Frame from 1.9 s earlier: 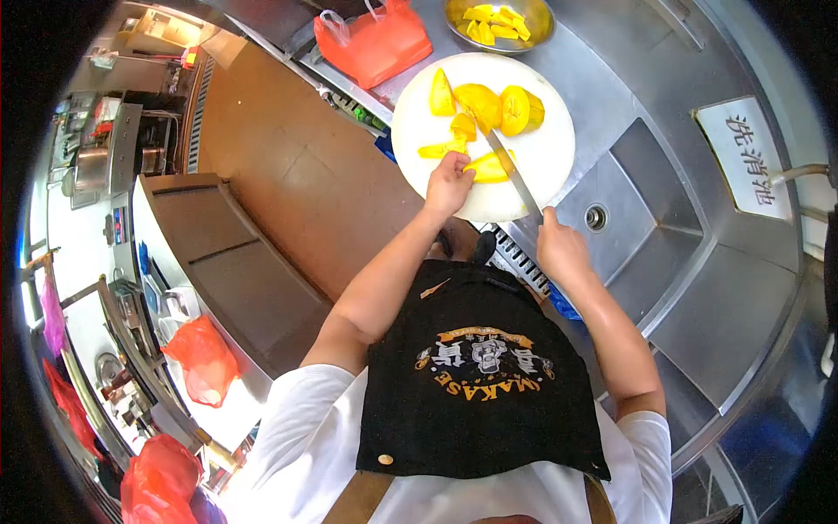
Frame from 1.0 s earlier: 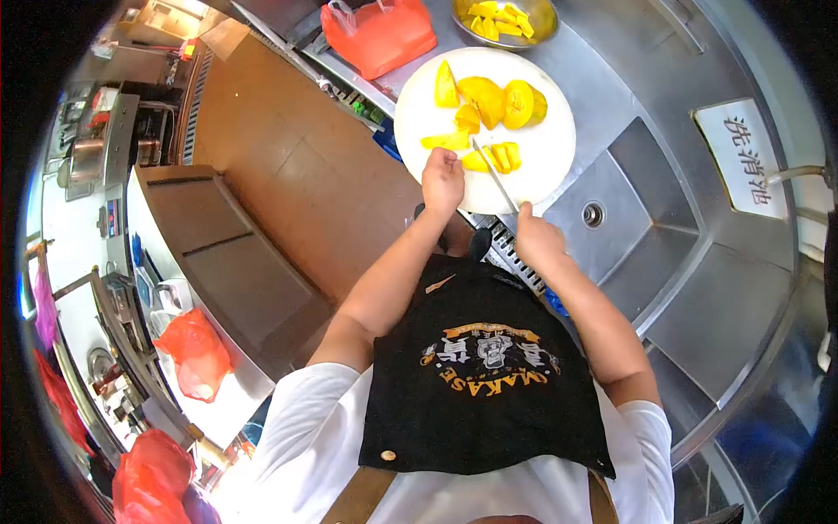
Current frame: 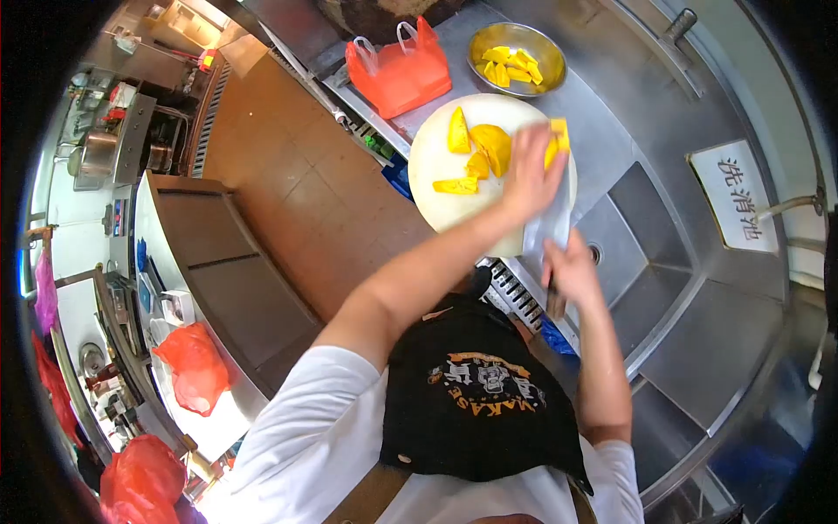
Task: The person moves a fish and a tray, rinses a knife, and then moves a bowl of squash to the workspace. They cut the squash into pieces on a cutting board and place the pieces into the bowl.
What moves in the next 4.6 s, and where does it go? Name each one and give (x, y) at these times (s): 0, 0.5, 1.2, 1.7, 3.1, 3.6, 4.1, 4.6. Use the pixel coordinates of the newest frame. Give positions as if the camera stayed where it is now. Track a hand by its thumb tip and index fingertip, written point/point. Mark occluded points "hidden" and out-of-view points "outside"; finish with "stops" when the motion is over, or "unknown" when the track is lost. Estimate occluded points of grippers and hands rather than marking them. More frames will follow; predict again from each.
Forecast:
steel cleaver: (550, 216) (552, 237) (539, 247) (543, 249) (497, 240) (548, 226) (546, 231) (528, 232)
yellow squash wedge: (478, 165) (480, 164) (501, 218) (509, 218) (508, 222) (513, 217) stops
left hand: (562, 157)/(554, 133) (475, 169)/(480, 153) (495, 214)/(481, 202) (502, 226)/(504, 213) (503, 236)/(484, 192) (488, 206)/(479, 180) (501, 228)/(498, 212) (499, 231)/(494, 217)
right hand: (547, 242)/(544, 237) (554, 280)/(553, 276) (542, 282)/(543, 277) (551, 282)/(552, 284) (500, 267)/(511, 267) (561, 277)/(566, 269) (568, 274)/(572, 264) (556, 280)/(556, 271)

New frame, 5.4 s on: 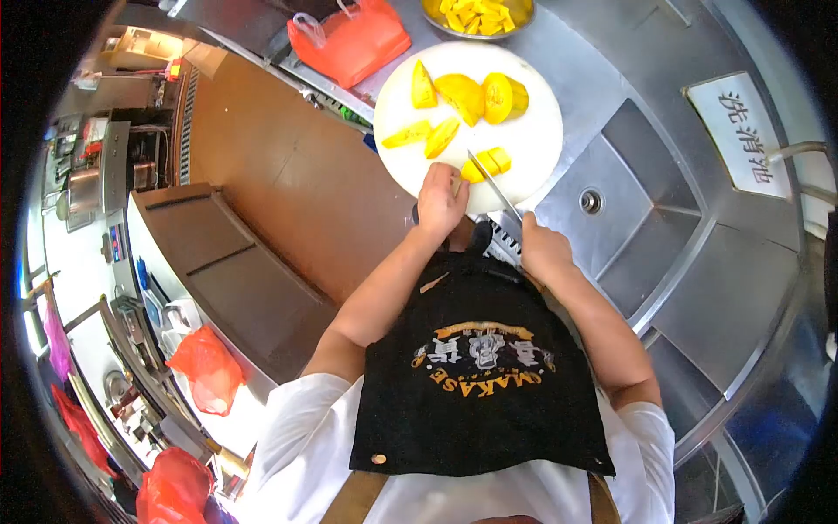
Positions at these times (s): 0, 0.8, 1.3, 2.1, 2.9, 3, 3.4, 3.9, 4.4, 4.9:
steel cleaver: (496, 187) (539, 98) (530, 205) (535, 200) (517, 191) (517, 201) (495, 204) (488, 201) (538, 181) (515, 183)
yellow squash wedge: (484, 165) outside hidden hidden hidden hidden hidden hidden hidden hidden
yellow squash wedge: (422, 86) (422, 86) (427, 104) (485, 173) (484, 174) (484, 174) (483, 174) (484, 147) (487, 163) (479, 164)
left hand: (467, 184)/(457, 174) (492, 15)/outside (411, 101)/(416, 91) (475, 176)/(470, 166) (472, 178)/(468, 169) (471, 178)/(468, 166) (482, 198)/(459, 156) (449, 153)/(429, 126) (477, 177)/(479, 161) (473, 178)/(469, 166)
right hand: (528, 239)/(530, 227) (544, 161)/(544, 160) (533, 245)/(530, 242) (541, 239)/(543, 239) (522, 226)/(526, 220) (522, 235)/(526, 227) (503, 239)/(514, 233) (512, 241)/(523, 232) (557, 230)/(564, 223) (547, 230)/(550, 222)

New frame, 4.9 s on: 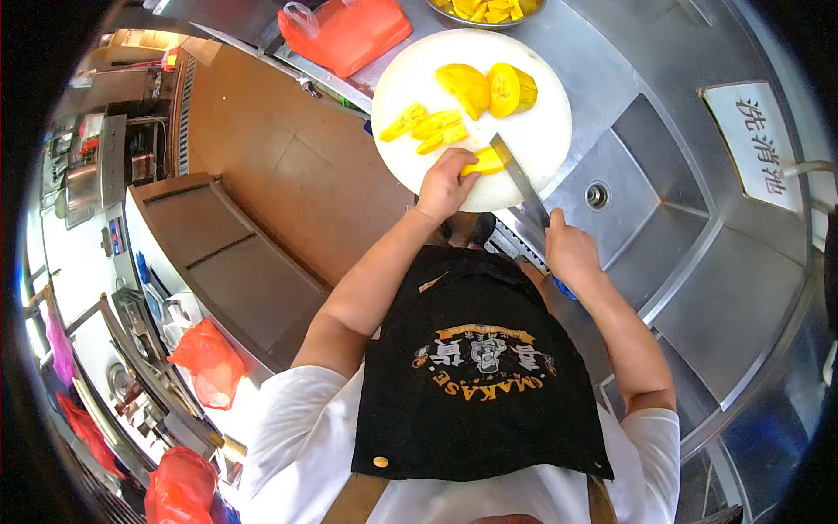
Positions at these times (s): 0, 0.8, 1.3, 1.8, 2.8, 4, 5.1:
steel cleaver: (521, 182) (508, 182) (527, 193) (516, 200) (539, 206) (498, 162) (458, 164)
large yellow squash chunk: (463, 88) (463, 88) (463, 88) (463, 88) (472, 92) (492, 162) (454, 155)
left hand: (477, 176)/(473, 163) (463, 176)/(458, 165) (475, 172)/(472, 150) (530, 129)/(531, 110) (454, 89)/(484, 73) (477, 151)/(456, 150) (437, 156)/(424, 150)
right hand: (553, 233)/(556, 224) (549, 239)/(549, 221) (550, 243)/(553, 236) (519, 226)/(517, 213) (543, 254)/(542, 252) (527, 227)/(532, 214) (495, 224)/(499, 209)

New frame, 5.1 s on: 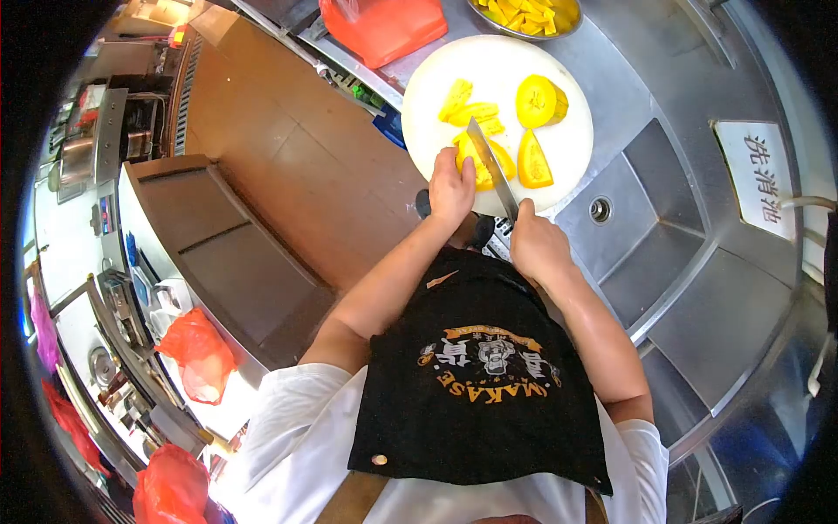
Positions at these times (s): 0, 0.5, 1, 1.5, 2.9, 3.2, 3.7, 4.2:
steel cleaver: (494, 170) (489, 177) (500, 149) (547, 237) (499, 198) (556, 202) (534, 203) (521, 208)
large yellow squash chunk: (483, 161) (493, 179) (486, 186) (507, 189) (521, 187) stops
left hand: (469, 160)/(456, 152) (477, 186)/(463, 178) (478, 185)/(463, 159) (502, 199)/(505, 178) (483, 145)/(455, 112) (496, 183)/(487, 169) (496, 187)/(488, 184) (489, 186)/(482, 182)
right hand: (525, 232)/(528, 218) (525, 239)/(528, 220) (549, 183)/(550, 174) (557, 274)/(551, 276) (514, 236)/(521, 226) (574, 258)/(580, 247) (563, 258)/(564, 244) (550, 265)/(553, 246)

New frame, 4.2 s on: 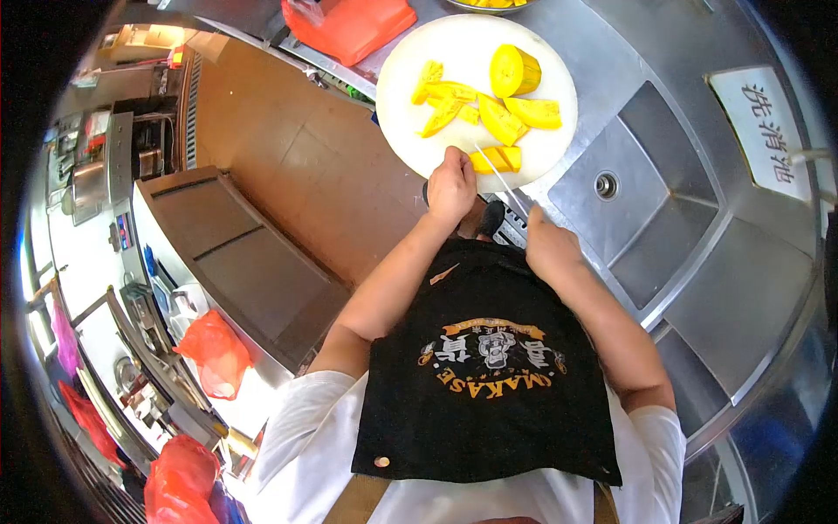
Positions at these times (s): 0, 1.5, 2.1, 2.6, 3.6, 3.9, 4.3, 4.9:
steel cleaver: (503, 182) (573, 178) (555, 187) (537, 178) (503, 170) (553, 156) (536, 162) (518, 163)
yellow squash wedge: (500, 119) (503, 126) (512, 152) (512, 151) (516, 150) (511, 149) stops
left hand: (467, 164)/(460, 160) (490, 125)/(499, 107) (497, 157)/(504, 139) (508, 159)/(499, 122) (478, 135)/(446, 102) (483, 145)/(467, 121) (493, 153)/(482, 145) (484, 152)/(476, 149)
right hand: (539, 240)/(542, 220) (575, 222)/(572, 218) (559, 226)/(557, 227) (542, 213)/(541, 219) (521, 214)/(533, 207) (575, 218)/(582, 206) (574, 215)/(575, 202) (559, 218)/(559, 206)

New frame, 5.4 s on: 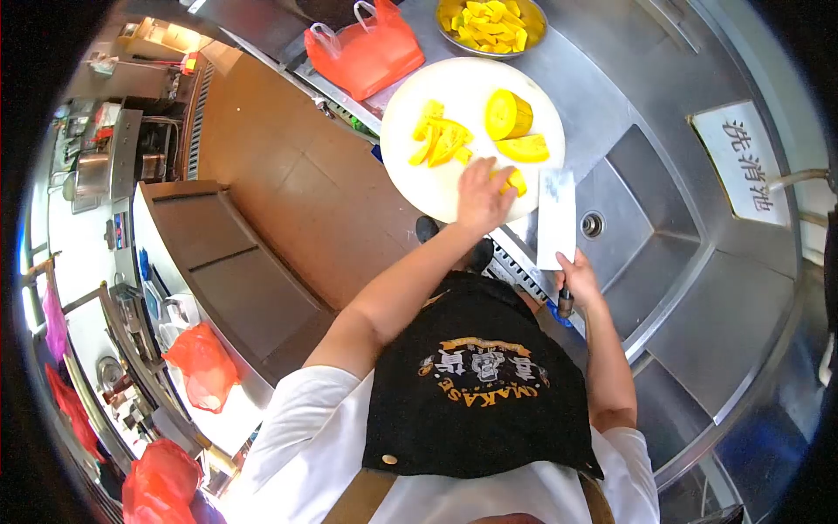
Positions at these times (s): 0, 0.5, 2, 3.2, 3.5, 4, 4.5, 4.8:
steel cleaver: (557, 220) (549, 141) (537, 210) (492, 225) (504, 211) (539, 188) (526, 190) (523, 187)
yellow squash wedge: (513, 182) (522, 29) hidden hidden hidden hidden hidden hidden
yellow squash wedge: (522, 148) (522, 148) (503, 190) (497, 185) (511, 172) (506, 173) (504, 176) (499, 178)
left hand: (508, 191)/(506, 170) (538, 58)/(529, 33) (487, 188)/(488, 179) (493, 202)/(468, 162) (462, 166)/(442, 136) (491, 189)/(482, 172) (484, 179)/(477, 173) (481, 179)/(475, 175)
right hand: (551, 255)/(549, 251) (553, 201)/(551, 195) (540, 245)/(544, 245) (497, 245)/(512, 243) (523, 254)/(533, 243) (566, 232)/(571, 220) (556, 242)/(557, 229) (557, 242)/(559, 229)

